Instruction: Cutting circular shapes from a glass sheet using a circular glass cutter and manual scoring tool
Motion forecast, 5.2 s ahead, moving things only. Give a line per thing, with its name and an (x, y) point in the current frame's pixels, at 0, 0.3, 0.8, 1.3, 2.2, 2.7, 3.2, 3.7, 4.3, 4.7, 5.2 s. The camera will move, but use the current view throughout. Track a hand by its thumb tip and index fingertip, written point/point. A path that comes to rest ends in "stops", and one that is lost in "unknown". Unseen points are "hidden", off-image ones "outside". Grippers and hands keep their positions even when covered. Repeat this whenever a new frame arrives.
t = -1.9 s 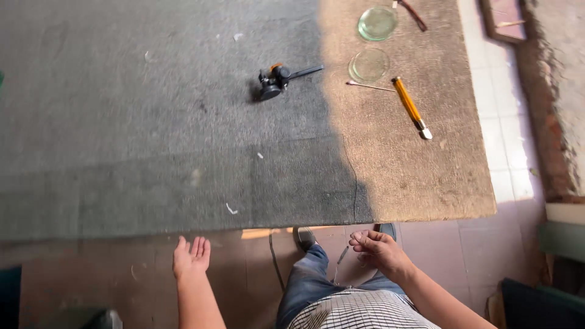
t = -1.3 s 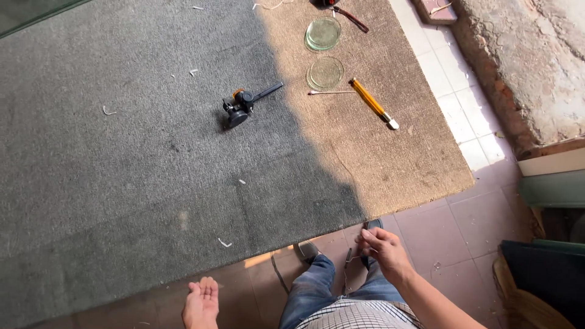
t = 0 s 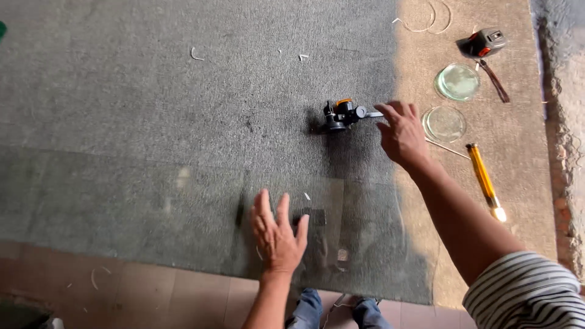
black circular glass cutter with amber knob: (347, 114) (349, 118) (384, 187) (438, 294) (431, 220) (433, 218) (424, 193) (418, 189) (432, 215) (426, 219) (400, 239)
right hand: (377, 124)/(375, 106) (368, 123)/(372, 127) (389, 142)/(390, 145) (431, 318)/(427, 312) (480, 229)/(473, 230) (485, 229)/(476, 230) (452, 150)/(453, 157) (437, 141)/(438, 142) (481, 232)/(479, 236) (476, 238)/(474, 235) (470, 246)/(471, 243)

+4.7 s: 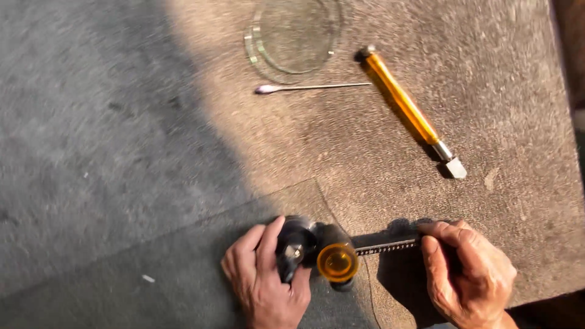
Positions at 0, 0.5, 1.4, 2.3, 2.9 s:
black circular glass cutter with amber knob: (329, 251) (331, 252) (343, 232) (313, 252) (322, 266)
left hand: (312, 262)/(279, 220) (262, 255)/(265, 242) (308, 243)/(292, 213) (313, 240)/(301, 207) (311, 269)/(293, 234)
right hand: (428, 239)/(425, 227) (425, 243)/(426, 233) (432, 218)/(433, 217) (284, 259)/(305, 250) (293, 232)/(311, 233)

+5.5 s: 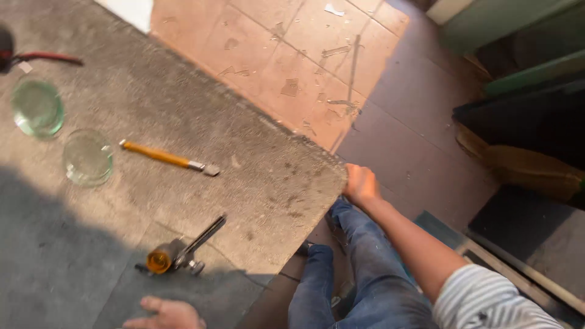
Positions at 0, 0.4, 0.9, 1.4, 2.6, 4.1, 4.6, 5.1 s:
black circular glass cutter with amber knob: (174, 256) (174, 256) (174, 256) (174, 256) (174, 256) (193, 251) (194, 260) (201, 256)
cotton swab with purple tip: hidden (386, 197) (207, 285) (188, 300) hidden (119, 170) stops
left hand: (146, 300)/(129, 328) (154, 311)/outside outside outside outside outside unknown
right hand: (343, 182)/(345, 181) (401, 209)/(403, 212) (243, 282)/(241, 276) (224, 299)/(226, 293) (147, 220)/(160, 215) (209, 230)/(213, 221) (204, 233)/(220, 226) (217, 233)/(222, 220)

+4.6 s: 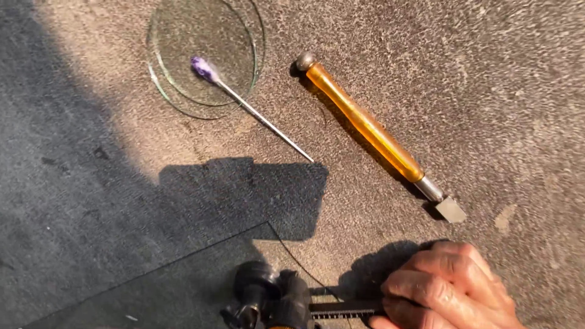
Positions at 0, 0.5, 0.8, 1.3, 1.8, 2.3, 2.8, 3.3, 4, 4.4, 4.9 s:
black circular glass cutter with amber knob: (288, 306) (296, 294) (322, 270) (265, 294) outside (220, 296) (315, 219) (327, 218) outside (289, 282) (287, 293)
right hand: (363, 318)/(387, 311) (372, 315)/(390, 296) (384, 309)/(398, 306) outside outside (218, 261)/(169, 205) (340, 195)/(383, 148) (361, 232)/(431, 206) (229, 300)/(219, 272) (246, 277)/(271, 264) (250, 280)/(257, 263)

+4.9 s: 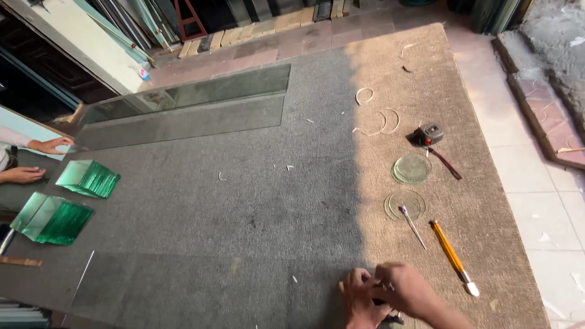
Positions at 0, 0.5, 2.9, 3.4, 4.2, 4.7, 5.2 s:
black circular glass cutter with amber knob: (386, 306) (339, 228) outside outside outside outside outside
yellow-handled glass scoring tool: (454, 258) (447, 249) (464, 274) stops
left hand: (390, 302)/(382, 282) (339, 236)/(333, 232) unknown
right hand: (376, 286)/(382, 282) (454, 267)/(471, 270) outside outside outside outside outside

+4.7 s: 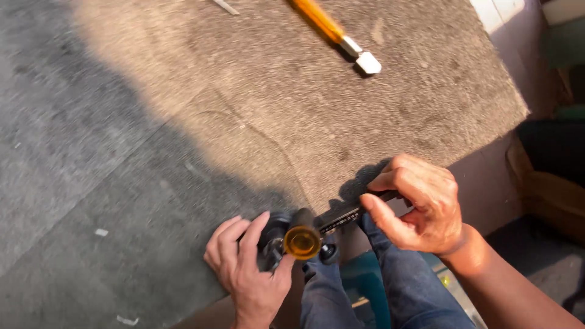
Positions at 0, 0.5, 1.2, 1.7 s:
black circular glass cutter with amber knob: (300, 238) (302, 232) (307, 224) (310, 217)
left hand: (299, 248)/(265, 216) (301, 247)/(258, 214) (280, 282)/(247, 224) (289, 252)/(258, 222)
right hand: (363, 194)/(375, 193) (364, 188)/(376, 186) (366, 173)/(380, 174) (360, 172)/(373, 171)

